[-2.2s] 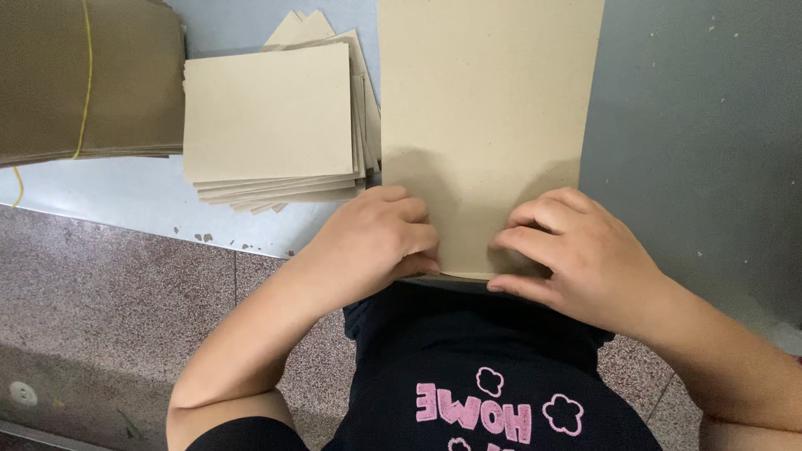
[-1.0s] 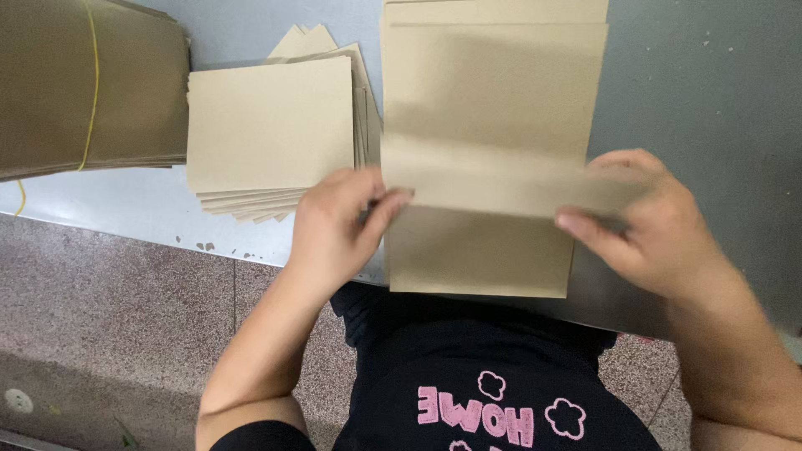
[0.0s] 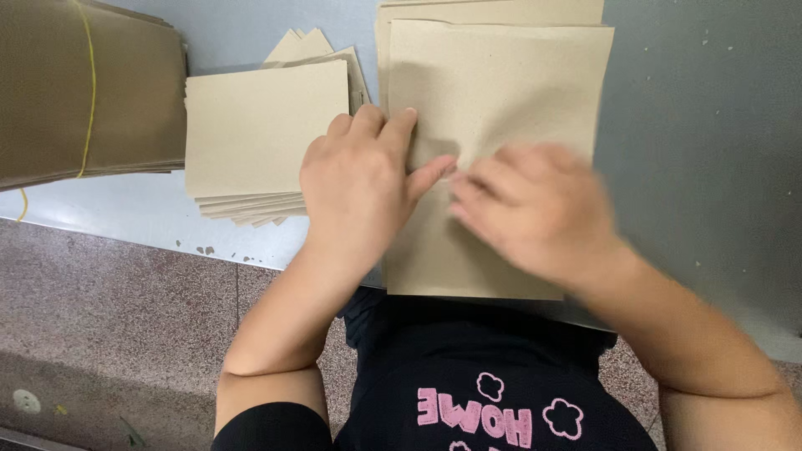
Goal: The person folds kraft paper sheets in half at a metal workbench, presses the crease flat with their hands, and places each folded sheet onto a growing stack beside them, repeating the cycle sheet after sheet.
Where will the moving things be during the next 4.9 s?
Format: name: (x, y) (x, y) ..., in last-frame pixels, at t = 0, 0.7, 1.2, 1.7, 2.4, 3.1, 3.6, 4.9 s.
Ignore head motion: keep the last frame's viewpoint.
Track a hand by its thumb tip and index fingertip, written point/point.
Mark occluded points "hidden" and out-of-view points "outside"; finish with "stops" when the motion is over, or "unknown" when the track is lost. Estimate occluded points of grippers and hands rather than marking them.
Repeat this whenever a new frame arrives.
kraft paper sheet: (494, 105) (489, 99) (279, 125) stops
kraft paper sheet: (445, 251) (445, 251) (484, 137) (487, 140) (487, 138) (487, 179) (491, 125) (356, 98)
left hand: (446, 164)/(409, 114) (426, 183)/(452, 143) (279, 202)/(276, 170) (435, 306)/(452, 267) (426, 289)/(432, 268) (396, 240)/(414, 228) (420, 152)/(416, 134) (312, 169)/(320, 146)
right hand: (462, 197)/(466, 178) (503, 305)/(498, 269) (515, 285)/(519, 275) (518, 304)/(518, 286) (518, 293)/(516, 277) (565, 310)/(553, 269) (561, 176)/(648, 85) (505, 302)/(495, 271)

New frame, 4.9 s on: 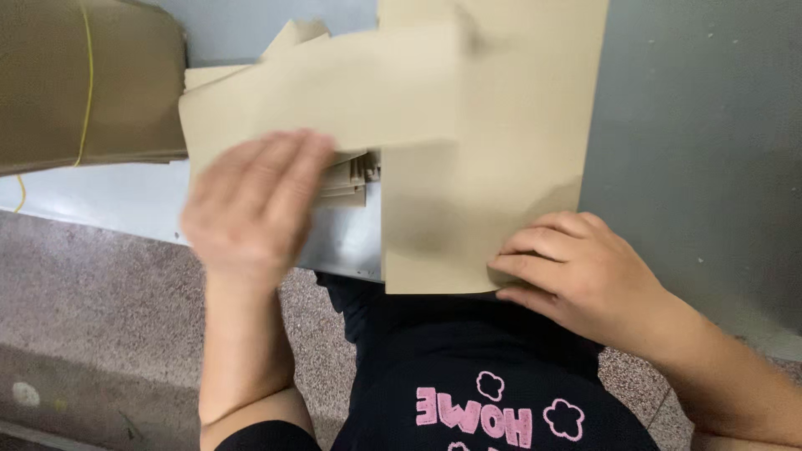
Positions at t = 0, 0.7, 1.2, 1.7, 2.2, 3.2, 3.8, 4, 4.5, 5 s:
kraft paper sheet: (357, 90) (276, 115) stops
kraft paper sheet: (489, 150) (496, 127) (491, 131) (495, 130) (495, 131) (501, 129) (500, 129) (500, 129) (492, 135) (485, 137)
left hand: (312, 162)/(320, 139) (442, 289)/(436, 273) (429, 296)/(434, 284) (433, 266)/(417, 247) (411, 296)/(423, 253) (389, 278)/(407, 250) (391, 278)/(408, 253) (406, 284)/(407, 258) (437, 302)/(438, 265) (421, 279)/(432, 263)
right hand: (505, 299)/(495, 267) (513, 292)/(499, 263) (516, 307)/(492, 262) (513, 282)/(508, 254) (514, 308)/(502, 256) (516, 300)/(503, 247) (516, 299)/(509, 250) (517, 305)/(504, 251) (523, 295)/(498, 252) (517, 305)/(498, 257)

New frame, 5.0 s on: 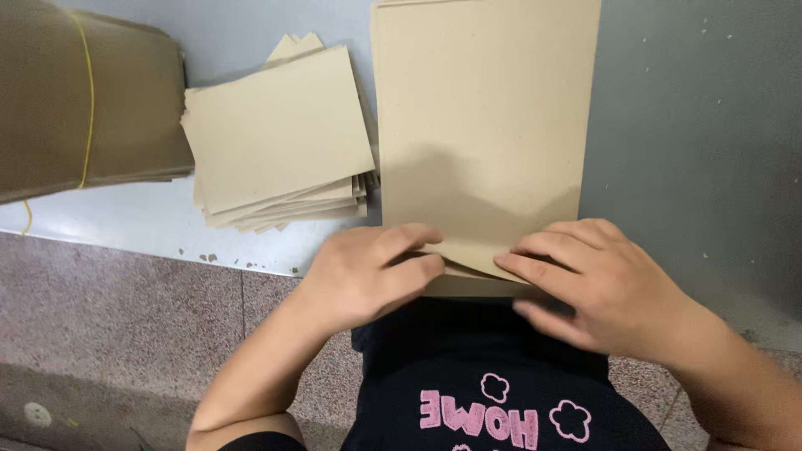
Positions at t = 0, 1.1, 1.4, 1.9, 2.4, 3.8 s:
kraft paper sheet: (484, 140) (482, 85) (480, 84) (473, 92) (480, 88) (289, 144)
kraft paper sheet: hidden hidden hidden hidden (461, 213) (483, 144)
left hand: (425, 284)/(436, 268) (420, 109)/(403, 78) (437, 154)/(401, 82) (391, 183)/(400, 158) (391, 140)/(395, 100) (427, 291)/(446, 266)
right hand: (523, 307)/(502, 260) (553, 114)/(579, 63) (453, 213)/(454, 172) (530, 117)/(558, 45) (543, 214)/(534, 215) (512, 297)/(502, 264)

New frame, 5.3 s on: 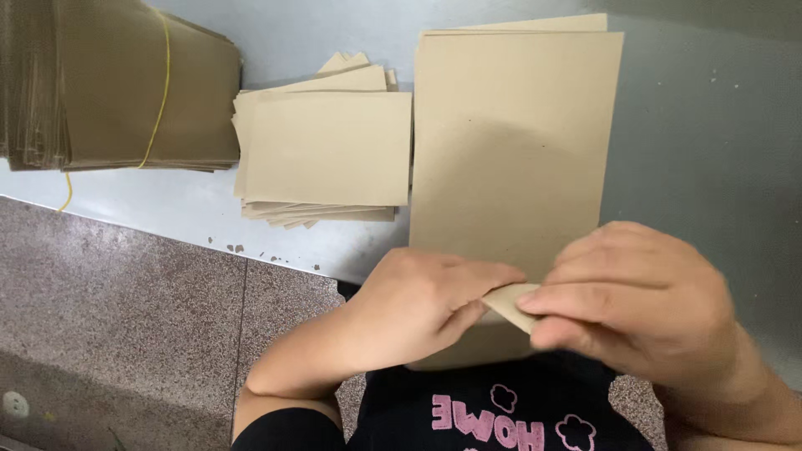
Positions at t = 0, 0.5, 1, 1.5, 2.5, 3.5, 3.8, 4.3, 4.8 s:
kraft paper sheet: (508, 307) (473, 200) (330, 152) (326, 108) hidden hidden hidden hidden hidden
stack of folded kraft sheets: (323, 148) (323, 148) (323, 148) (321, 116) (559, 170) (550, 192) (546, 197) (629, 184) (639, 168)
left hand: (483, 307)/(516, 278) (352, 267)/(343, 235) (343, 229)/(348, 158) (333, 149)/(348, 109) (496, 226)/(328, 117) (442, 215)/(438, 162) (413, 231)/(409, 132) (525, 233)/(510, 207) (516, 247)/(512, 201)
right hand: (520, 342)/(525, 294) (540, 232)/(549, 230) (470, 249)/(456, 218) (472, 240)/(461, 217) (574, 193)/(638, 89) (577, 200)/(662, 82) (558, 199)/(625, 114) (531, 225)/(585, 247) (559, 129)/(616, 165)

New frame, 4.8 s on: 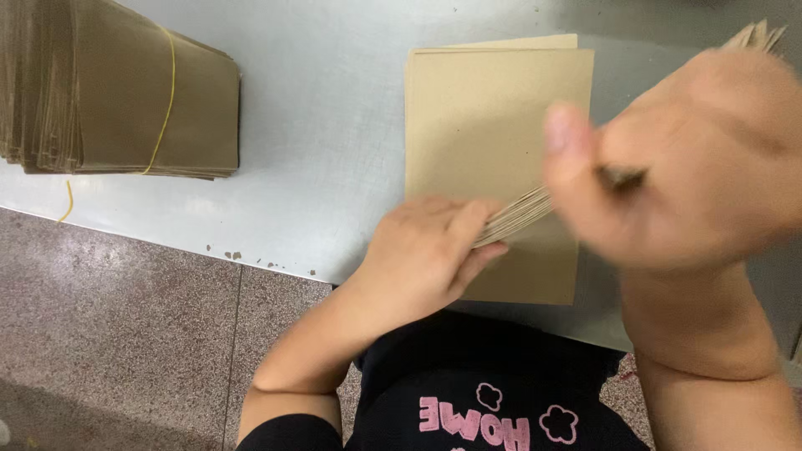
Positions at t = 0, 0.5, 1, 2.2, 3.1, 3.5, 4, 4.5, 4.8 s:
stack of folded kraft sheets: (601, 163) (306, 54) (321, 122) (317, 128) stops
kraft paper sheet: (496, 163) (496, 163) (496, 163) (493, 168) (492, 192) (493, 132) (491, 137) (468, 120) (314, 125)
left hand: (503, 251)/(497, 206) (287, 98)/(304, 67) (323, 184)/(343, 153) (444, 311)/(444, 291) (401, 241)/(425, 211) (430, 148)/(420, 128) (434, 202)/(397, 134) (411, 193)/(439, 159) (275, 174)/(289, 165)
right hand: (535, 134)/(587, 166) (476, 316)/(481, 269) (497, 314)/(494, 291) (493, 310)/(489, 289) (569, 293)/(555, 237) (561, 178)/(610, 120) (509, 249)/(514, 212) (500, 323)/(494, 285) (503, 329)/(493, 289)

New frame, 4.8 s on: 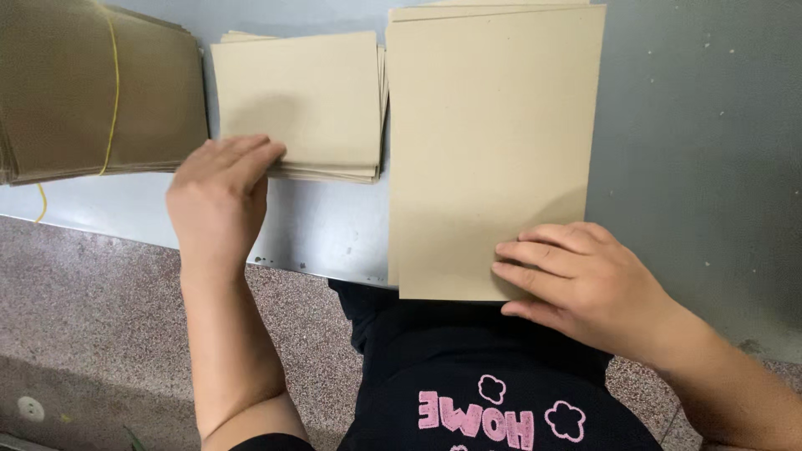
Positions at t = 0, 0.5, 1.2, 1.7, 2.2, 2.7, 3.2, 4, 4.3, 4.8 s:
kraft paper sheet: (491, 155) (496, 151) (492, 150) (507, 90) (496, 90) (498, 91) (474, 85) (281, 103) stops
kraft paper sheet: hidden hidden hidden (487, 232) (487, 232) (487, 232) (487, 232) (493, 151) (492, 151) (499, 86)
left hand: (264, 156)/(277, 146) (437, 319)/(454, 278) (420, 291)/(446, 263) (424, 135)/(394, 73) (447, 144)/(421, 93) (423, 168)/(417, 102) (398, 157)/(425, 127) (446, 291)/(439, 272) (416, 263)/(438, 235) (426, 136)/(391, 60)
right hand: (507, 309)/(497, 269) (515, 306)/(498, 267) (514, 301)/(493, 268) (587, 152)/(601, 99) (568, 151)/(582, 93) (540, 221)/(552, 163) (495, 299)/(489, 273) (509, 295)/(504, 275) (522, 300)/(517, 284) (573, 144)/(621, 74)

